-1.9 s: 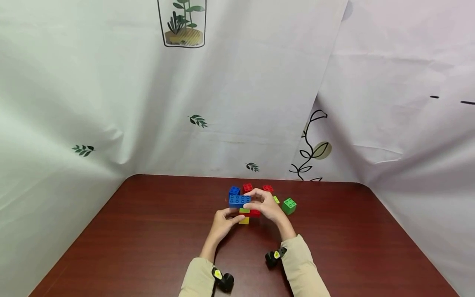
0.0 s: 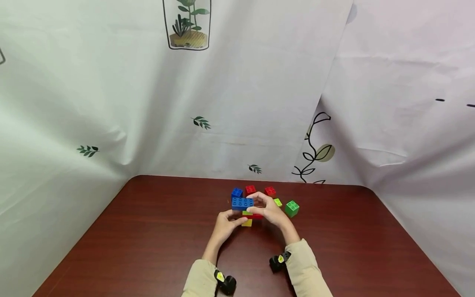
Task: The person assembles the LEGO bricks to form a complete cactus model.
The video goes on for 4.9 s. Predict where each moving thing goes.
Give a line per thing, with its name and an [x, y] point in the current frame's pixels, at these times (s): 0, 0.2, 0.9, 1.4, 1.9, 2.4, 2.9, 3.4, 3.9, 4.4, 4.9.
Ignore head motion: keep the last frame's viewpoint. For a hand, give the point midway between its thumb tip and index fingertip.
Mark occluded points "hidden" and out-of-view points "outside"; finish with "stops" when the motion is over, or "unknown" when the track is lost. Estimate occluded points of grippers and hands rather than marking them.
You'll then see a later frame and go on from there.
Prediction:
right hand: [244, 206] [245, 206] [246, 207] [246, 207] [246, 207] [246, 207] [245, 207] [246, 206] [245, 206] [245, 206] [256, 195]

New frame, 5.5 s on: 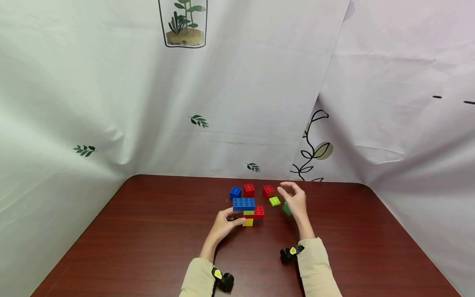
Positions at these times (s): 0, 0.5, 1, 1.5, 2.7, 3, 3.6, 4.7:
green square brick: [286, 209] [286, 209] [286, 209] [290, 206] [288, 201] [286, 199] [283, 192] [261, 188]
right hand: [277, 188] [284, 192] [285, 201] [285, 206] [284, 200] [282, 198] [278, 190] [256, 186]

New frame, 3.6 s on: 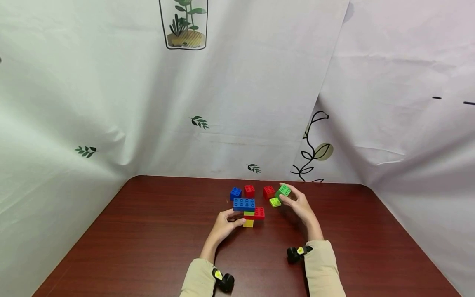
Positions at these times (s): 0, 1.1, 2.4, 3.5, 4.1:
green square brick: [283, 193] [262, 188] [242, 193] [239, 199] [238, 200]
right hand: [278, 191] [256, 187] [238, 192] [234, 199] [234, 201]

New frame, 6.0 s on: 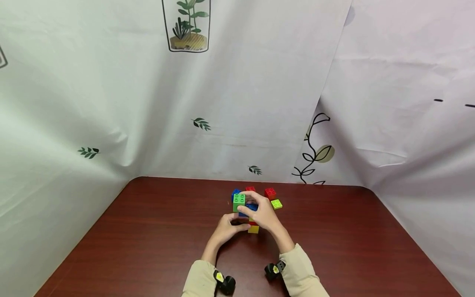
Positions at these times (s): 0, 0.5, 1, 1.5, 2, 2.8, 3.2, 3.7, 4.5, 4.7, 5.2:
right hand: [236, 203] [239, 199] [249, 193] [261, 191] [271, 192] [274, 197] [272, 199] [272, 202] stops

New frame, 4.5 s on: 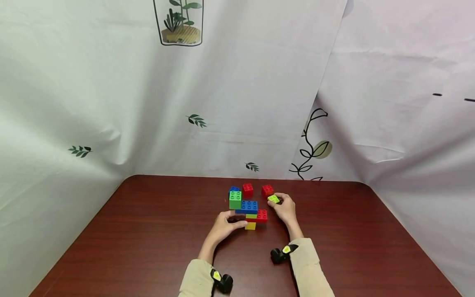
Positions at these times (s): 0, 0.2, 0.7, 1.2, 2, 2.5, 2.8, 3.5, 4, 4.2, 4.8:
flat lime square brick: [274, 199] [275, 198] [276, 198] [276, 199] [273, 198] [270, 199] [271, 200] [269, 203] [267, 204] stops
right hand: [270, 200] [271, 199] [272, 199] [269, 198] [271, 195] [268, 198] [268, 197] [266, 201] [263, 201] stops

